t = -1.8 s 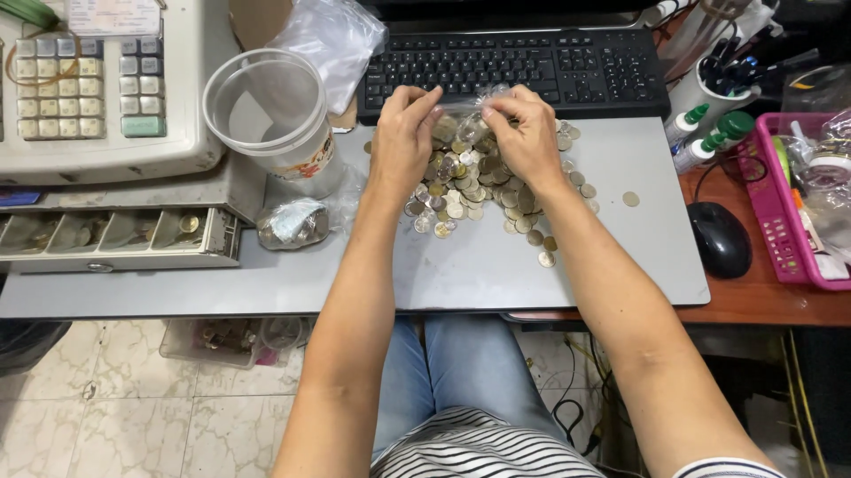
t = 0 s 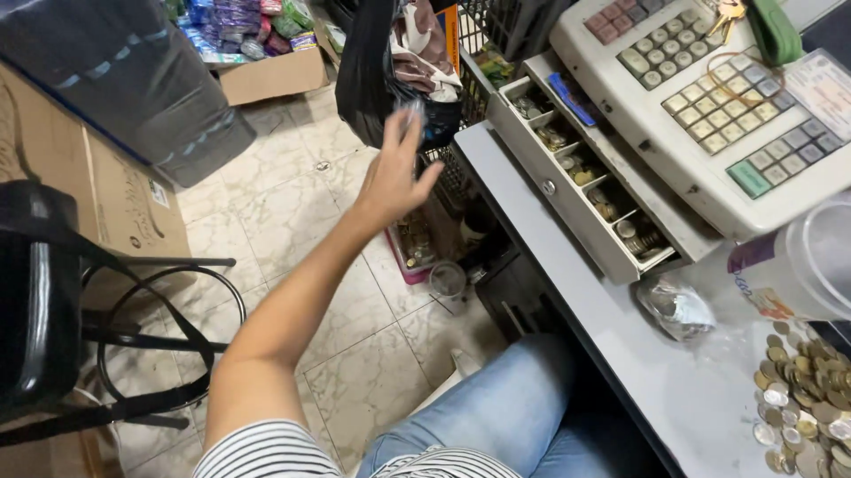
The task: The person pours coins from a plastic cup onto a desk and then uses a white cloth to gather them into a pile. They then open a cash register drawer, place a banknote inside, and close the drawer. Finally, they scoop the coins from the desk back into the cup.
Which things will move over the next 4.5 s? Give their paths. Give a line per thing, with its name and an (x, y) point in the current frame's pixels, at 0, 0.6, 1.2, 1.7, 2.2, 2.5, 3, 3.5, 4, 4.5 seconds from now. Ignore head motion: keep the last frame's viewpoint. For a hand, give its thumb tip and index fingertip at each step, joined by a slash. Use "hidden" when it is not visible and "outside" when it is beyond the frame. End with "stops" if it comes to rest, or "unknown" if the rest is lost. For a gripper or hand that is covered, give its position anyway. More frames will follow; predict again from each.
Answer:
empty crumpled clear plastic bag: (411, 117) (415, 19) hidden hidden hidden hidden hidden hidden hidden hidden
small clear plastic money bag: (675, 308) (675, 308) (675, 308) (675, 308) (680, 329) (688, 347) (682, 373) (683, 380) (693, 405) (700, 445)
folded pale blue banknotes: (691, 309) (691, 309) (691, 309) (691, 309) hidden hidden hidden hidden (683, 398) (688, 431)
left hand: (444, 162)/(424, 108) (439, 21)/(395, 31) (411, 20)/(390, 23) (622, 182)/(631, 151) (655, 332)/(692, 319) (668, 360)/(691, 341) (672, 357)/(682, 350) (695, 358)/(689, 353) (709, 385)/(699, 383) (731, 415)/(720, 412)

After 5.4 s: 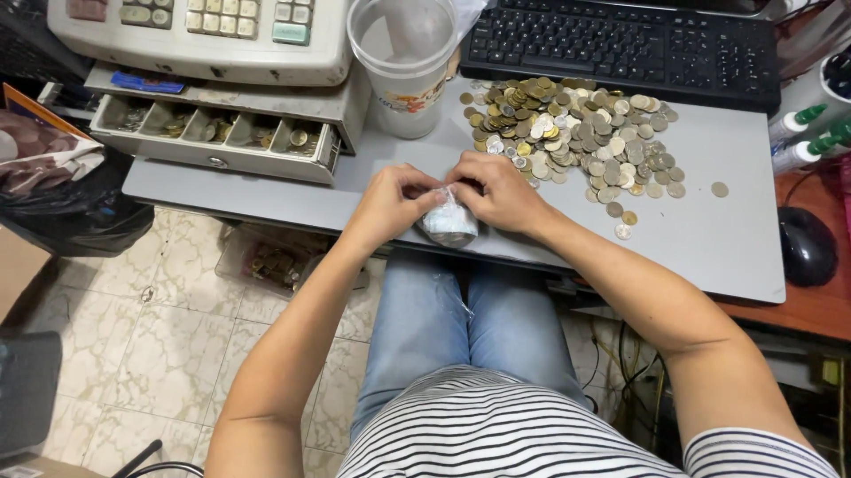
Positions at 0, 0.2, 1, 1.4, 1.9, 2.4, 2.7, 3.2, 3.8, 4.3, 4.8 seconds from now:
small clear plastic money bag: (448, 219) (448, 224) (463, 224) (461, 226) (478, 219) (483, 217) (487, 218) (488, 213) (480, 176) (488, 119) (492, 94)
folded pale blue banknotes: (448, 218) (449, 227) (464, 229) (465, 230) (476, 224) (483, 223) (490, 225) (493, 219) hidden hidden (491, 80)
left hand: (438, 198)/(440, 188) (441, 192)/(445, 188) (456, 183)/(454, 192) (469, 193)/(470, 188) (478, 184)/(473, 193) (471, 195)/(480, 198) (484, 212)/(465, 209) (472, 212)/(450, 201) (483, 169)/(466, 155) (499, 175)/(462, 130) (505, 180)/(461, 136)
right hand: (449, 187)/(449, 189) (452, 188)/(453, 191) (469, 208)/(475, 199) (467, 199)/(467, 197) (487, 194)/(494, 207) (482, 185)/(503, 198) (484, 194)/(491, 204) (519, 198)/(519, 205) (482, 207)/(480, 147) (485, 113)/(485, 102) (493, 86)/(493, 78)

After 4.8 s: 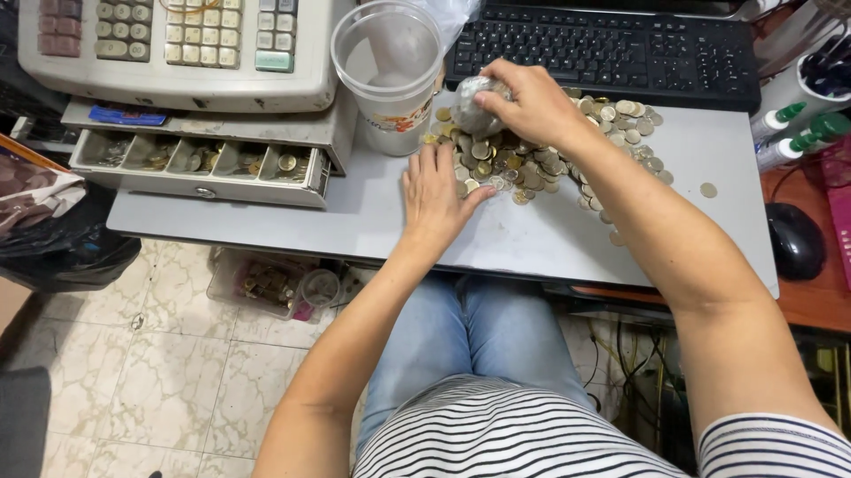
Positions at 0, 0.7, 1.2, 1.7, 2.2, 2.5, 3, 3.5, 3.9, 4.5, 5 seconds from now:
small clear plastic money bag: (479, 105) (480, 117) (481, 82) (501, 84) (476, 154) (482, 168) (490, 178) (475, 191) (477, 221) (426, 291) (420, 305)
folded pale blue banknotes: (476, 90) (477, 86) (478, 82) (494, 85) (471, 161) (479, 171) (493, 178) (477, 189) (476, 214) (473, 209) (435, 258)
left hand: (496, 190)/(450, 148) (495, 187)/(454, 151) (494, 187)/(453, 155) (485, 174)/(462, 158) (456, 164)/(459, 145) (472, 171)/(471, 169) (481, 187)/(478, 193) (476, 186)/(475, 184) (480, 192)/(476, 189) (433, 267)/(410, 258) (433, 272)/(426, 277)
right hand: (479, 97)/(479, 89) (501, 97)/(501, 104) (495, 50)/(497, 51) (523, 49)/(525, 59) (496, 119)/(513, 90) (506, 150)/(512, 137) (501, 153)/(513, 147) (485, 174)/(506, 167) (491, 218)/(482, 186) (486, 208)/(504, 207) (435, 250)/(442, 221)

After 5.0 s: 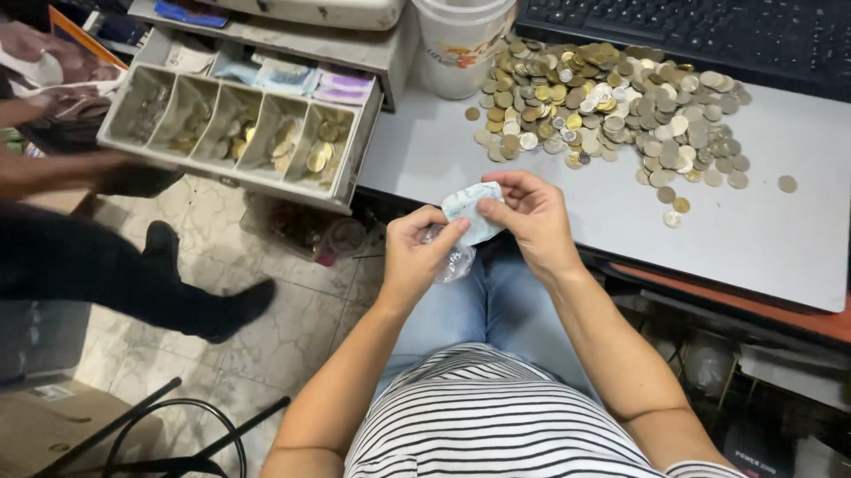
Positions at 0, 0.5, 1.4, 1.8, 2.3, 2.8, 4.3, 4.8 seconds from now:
small clear plastic money bag: (449, 256) (273, 237) hidden hidden hidden hidden hidden hidden
folded pale blue banknotes: (473, 211) (522, 187) (508, 190) (509, 183) (505, 185) (507, 257) (490, 277) (492, 298)
left hand: (469, 225)/(461, 229) (243, 183)/(242, 210) (54, 29)/(42, 43) (23, 36)/outside (232, 268)/(218, 247) (471, 275)/(472, 248) (471, 272)/(470, 270) (473, 273)/(471, 267)
right hand: (474, 203)/(487, 175) (537, 177)/(559, 170) (528, 193)/(525, 189) (517, 197)/(527, 181) (508, 197)/(524, 166) (514, 273)/(525, 238) (510, 295)/(509, 293) (503, 272)/(517, 241)

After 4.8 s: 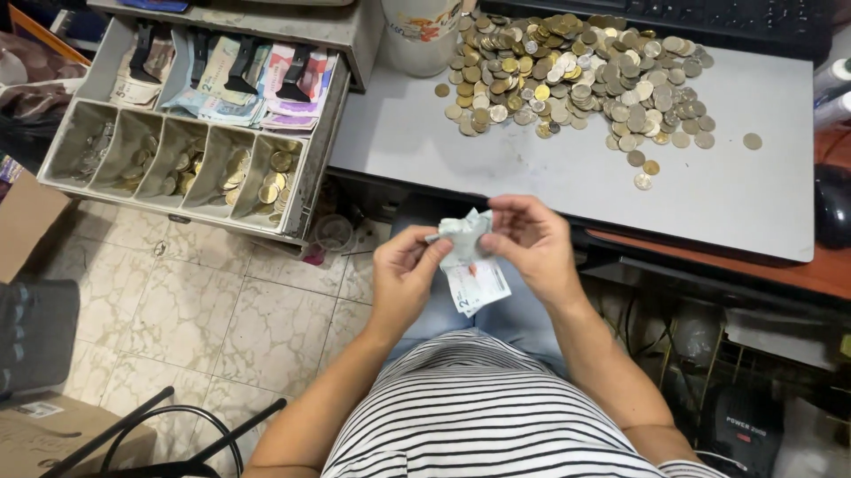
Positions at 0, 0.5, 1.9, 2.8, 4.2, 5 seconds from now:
folded pale blue banknotes: (471, 263) (474, 261) (54, 149) outside (226, 89) (192, 91)
left hand: (451, 239)/(449, 233) (455, 244)/(456, 241) (30, 133)/(91, 141) (76, 0)/(116, 9) (219, 75)/(195, 82) (192, 218)/(164, 177)
right hand: (480, 237)/(493, 206) (485, 235)/(509, 206) (320, 204)/(311, 198) (269, 146)/(263, 120) (323, 127)/(334, 116) (281, 158)/(279, 126)

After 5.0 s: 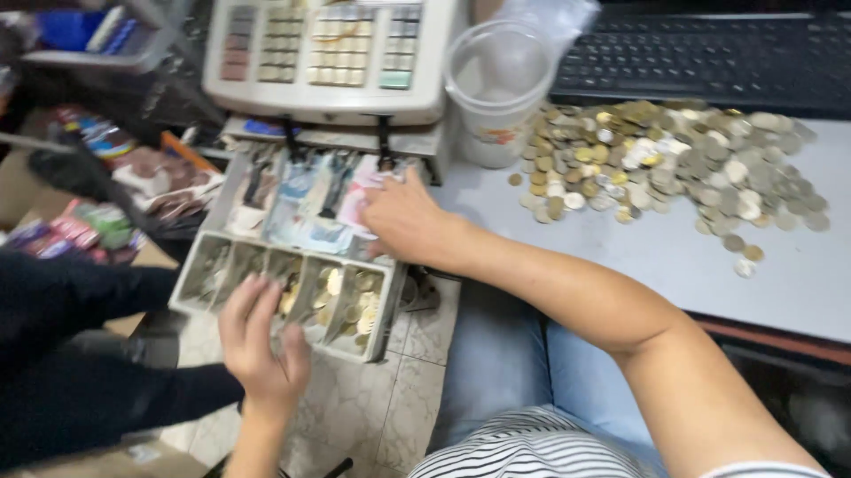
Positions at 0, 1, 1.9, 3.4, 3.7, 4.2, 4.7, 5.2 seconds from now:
clear printed plastic cup: (499, 93) (546, 264) (614, 357) (601, 335) (601, 332) (607, 334) (612, 333) (605, 335)
cash register drawer: (295, 266) (357, 187) (465, 191) stops
left hand: (301, 319)/(280, 282) (425, 260)/(405, 202) (616, 411)/(587, 297) (604, 378)/(571, 292) (606, 374)/(573, 290) (615, 375)/(581, 287) (620, 378)/(585, 284) (613, 382)/(579, 290)
right hand: (367, 247)/(366, 219) (606, 300)/(590, 295) (668, 355)/(697, 284) (729, 330)/(762, 263) (796, 266)/outside (729, 293)/(765, 231) (745, 257)/(789, 193) (792, 303)/(841, 244)

